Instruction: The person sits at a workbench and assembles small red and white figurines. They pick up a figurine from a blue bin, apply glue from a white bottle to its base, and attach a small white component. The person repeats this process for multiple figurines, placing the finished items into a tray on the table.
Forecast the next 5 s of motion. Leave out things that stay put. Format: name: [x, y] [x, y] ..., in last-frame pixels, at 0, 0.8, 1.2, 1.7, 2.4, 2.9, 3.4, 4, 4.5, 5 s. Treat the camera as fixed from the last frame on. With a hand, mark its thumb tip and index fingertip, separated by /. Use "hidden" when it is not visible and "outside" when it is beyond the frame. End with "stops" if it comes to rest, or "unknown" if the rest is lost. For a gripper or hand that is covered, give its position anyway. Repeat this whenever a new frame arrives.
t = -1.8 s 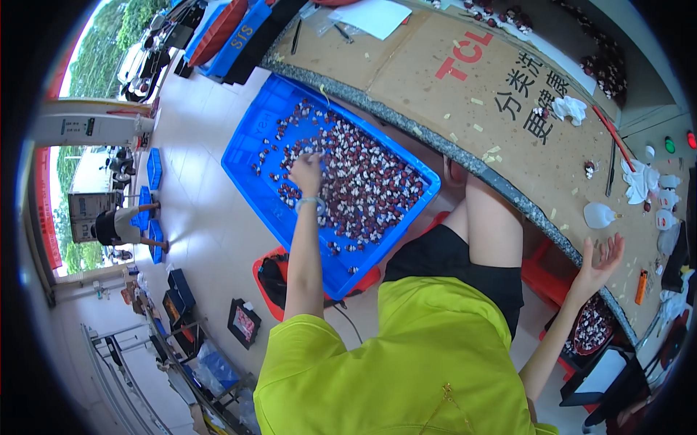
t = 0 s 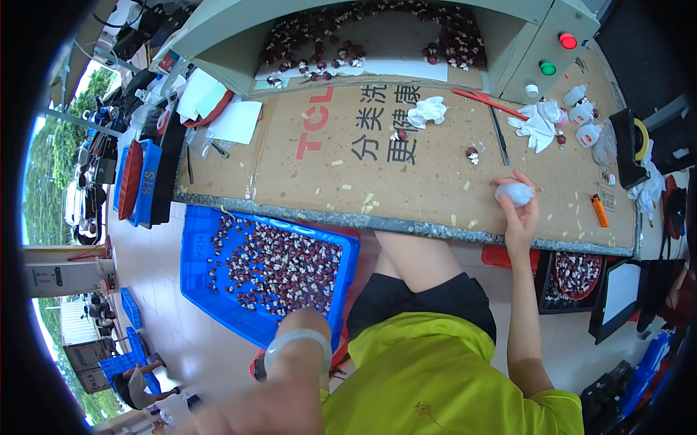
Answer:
white glue bottle with yellow nozzle: [515, 194] [511, 196] [519, 192] [485, 269] [479, 276] [479, 273] [476, 273] [470, 276] stops
small red and white figurine: hidden hidden [401, 183] [415, 252] [418, 257] [408, 251] [408, 253] [409, 255] stops
right hand: [503, 196]/[517, 173] [498, 199]/[511, 178] [515, 193]/[527, 172] [479, 278]/[497, 255] [463, 284]/[485, 260] [464, 284]/[484, 257] [462, 283]/[480, 257] [455, 286]/[471, 262] [450, 289]/[467, 265] [450, 291]/[467, 264]

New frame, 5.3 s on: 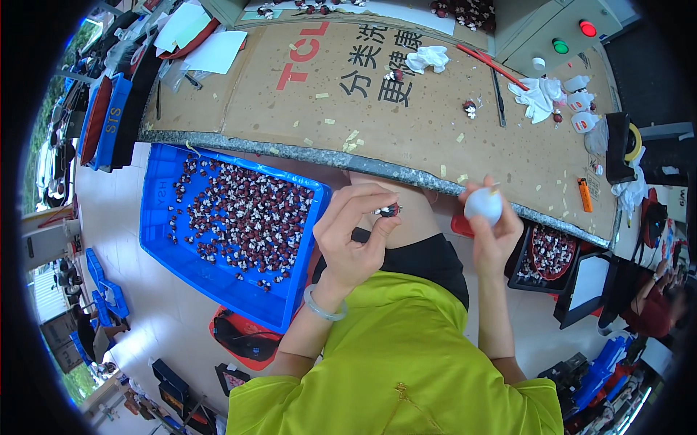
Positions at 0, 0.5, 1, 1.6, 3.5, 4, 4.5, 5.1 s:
white glue bottle with yellow nozzle: [484, 206] [492, 145] stops
small red and white figurine: [388, 210] [385, 231] [376, 233] [398, 232] [382, 227] [391, 235] [397, 235] [404, 220]
left hand: [399, 212]/[391, 198] [400, 233]/[389, 218] [384, 242]/[376, 219] [411, 234]/[401, 219] [377, 236]/[382, 220] [403, 245]/[395, 223] [410, 242]/[399, 222] [417, 231]/[403, 194]
right hand: [472, 215]/[485, 181] [482, 152]/[492, 134] [490, 165]/[516, 129] [538, 161]/[556, 150] [539, 162]/[556, 152] unknown

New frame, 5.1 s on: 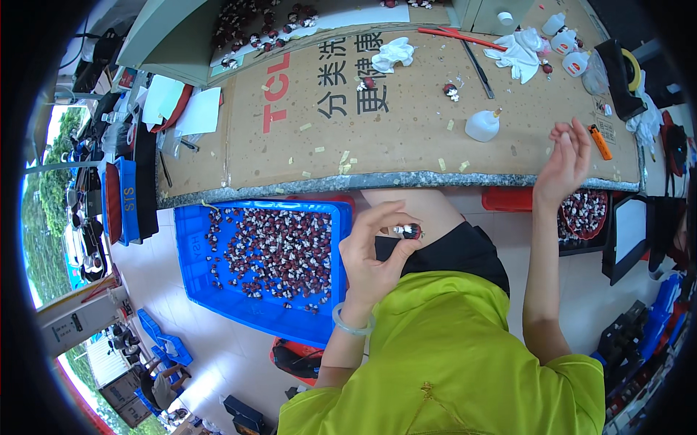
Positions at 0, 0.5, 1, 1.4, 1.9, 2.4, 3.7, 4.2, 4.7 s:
small red and white figurine: [406, 231] [420, 253] [419, 260] [418, 262] [410, 260] hidden hidden hidden hidden
left hand: [422, 237]/[399, 205] [435, 264]/[408, 214] [433, 272]/[407, 221] [434, 273]/[409, 224] [428, 272]/[394, 223] [428, 250]/[411, 222] [503, 318]/[505, 292] [303, 216]/[281, 206] [246, 280]/[233, 283]
right hand: [559, 131]/[566, 116] [435, 253]/[417, 237] [433, 260]/[415, 244] [432, 264]/[416, 246] [424, 262]/[410, 243] [644, 378]/[616, 321] outside/[638, 387] [608, 427]/[673, 321] [534, 201]/[549, 183]

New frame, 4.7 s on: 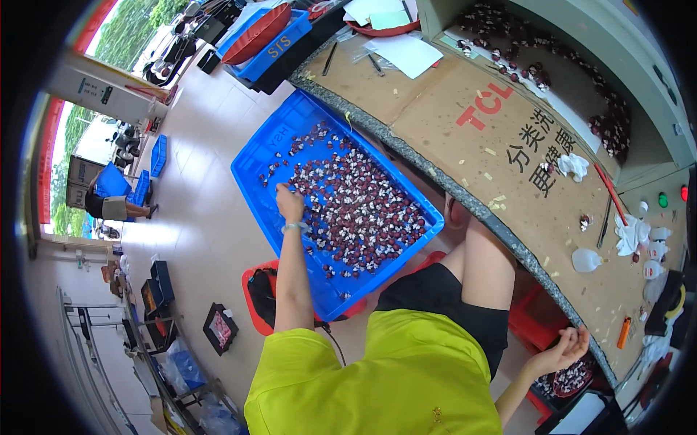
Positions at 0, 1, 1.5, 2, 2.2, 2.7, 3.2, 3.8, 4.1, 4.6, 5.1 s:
white glue bottle with yellow nozzle: [586, 260] [592, 262] [595, 273] [587, 297] [570, 316] [547, 324] [546, 326] [541, 327] stops
small red and white figurine: hidden hidden [555, 75] [520, 237] [529, 266] [519, 272] [519, 275] [515, 274] stops
left hand: [298, 192]/[285, 185] [547, 43]/[545, 33] [556, 76]/[552, 66] [519, 246]/[526, 223] [524, 274]/[530, 255] [517, 280]/[525, 261] [519, 281]/[525, 265] [514, 279]/[522, 268] stops
right hand: [569, 331]/[585, 327] [574, 269]/[587, 262] [588, 273]/[599, 263] [584, 300]/[603, 277] [556, 320]/[580, 308] [524, 324]/[550, 314] [520, 322]/[551, 313] [516, 324]/[546, 314] stops

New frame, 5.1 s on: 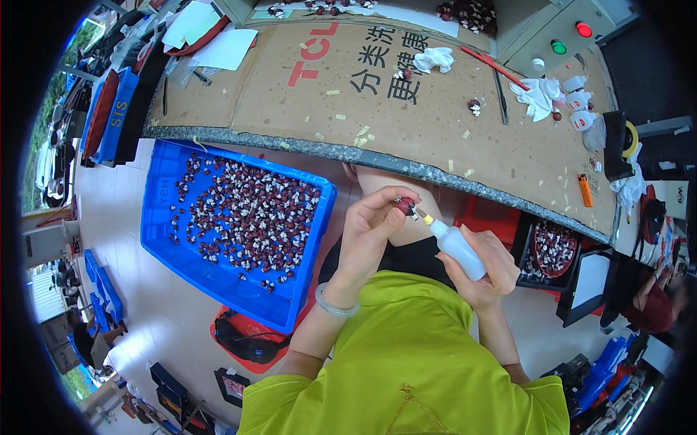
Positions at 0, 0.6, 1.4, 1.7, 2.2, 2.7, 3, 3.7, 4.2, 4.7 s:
white glue bottle with yellow nozzle: [458, 250] [449, 237] [370, 222] [383, 230] [440, 203] [508, 207] [506, 198] [470, 232] [463, 230] [518, 155]
small red and white figurine: [406, 206] [386, 202] [286, 249] [295, 242] [303, 239] [401, 225] [405, 220] [392, 217] [387, 217] [385, 221]
left hand: [404, 209]/[413, 197] [392, 215]/[394, 191] [299, 256]/[285, 238] [315, 247]/[303, 233] [311, 244]/[300, 223] [406, 227]/[403, 212] [409, 222]/[405, 208] [391, 220]/[388, 205] [389, 219]/[385, 204] [378, 225]/[383, 207]
right hand: [442, 252]/[466, 227] [438, 235]/[457, 212] [362, 242]/[371, 208] [369, 253]/[379, 217] [436, 208]/[440, 170] [504, 214]/[507, 184] [499, 208]/[500, 178] [449, 248]/[469, 214] [446, 245]/[464, 214] [510, 160]/[522, 145]

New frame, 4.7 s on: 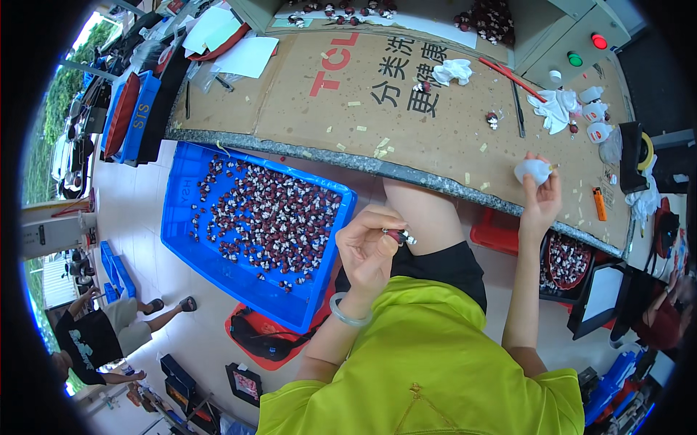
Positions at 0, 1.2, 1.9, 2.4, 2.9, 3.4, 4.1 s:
small red and white figurine: [401, 236] [428, 249] [428, 248] [425, 245] [428, 234] [430, 239] [430, 231]
left hand: [393, 240]/[399, 222] [431, 251]/[429, 236] [428, 251]/[428, 237] [425, 247]/[426, 234] [432, 245]/[408, 203] [442, 249]/[427, 215] [427, 236]/[432, 222]
right hand: [526, 175]/[538, 161] [424, 262]/[438, 232] [424, 257]/[436, 231] [423, 255]/[434, 229] [429, 247]/[430, 219] [434, 239]/[432, 229] [439, 238]/[440, 210]

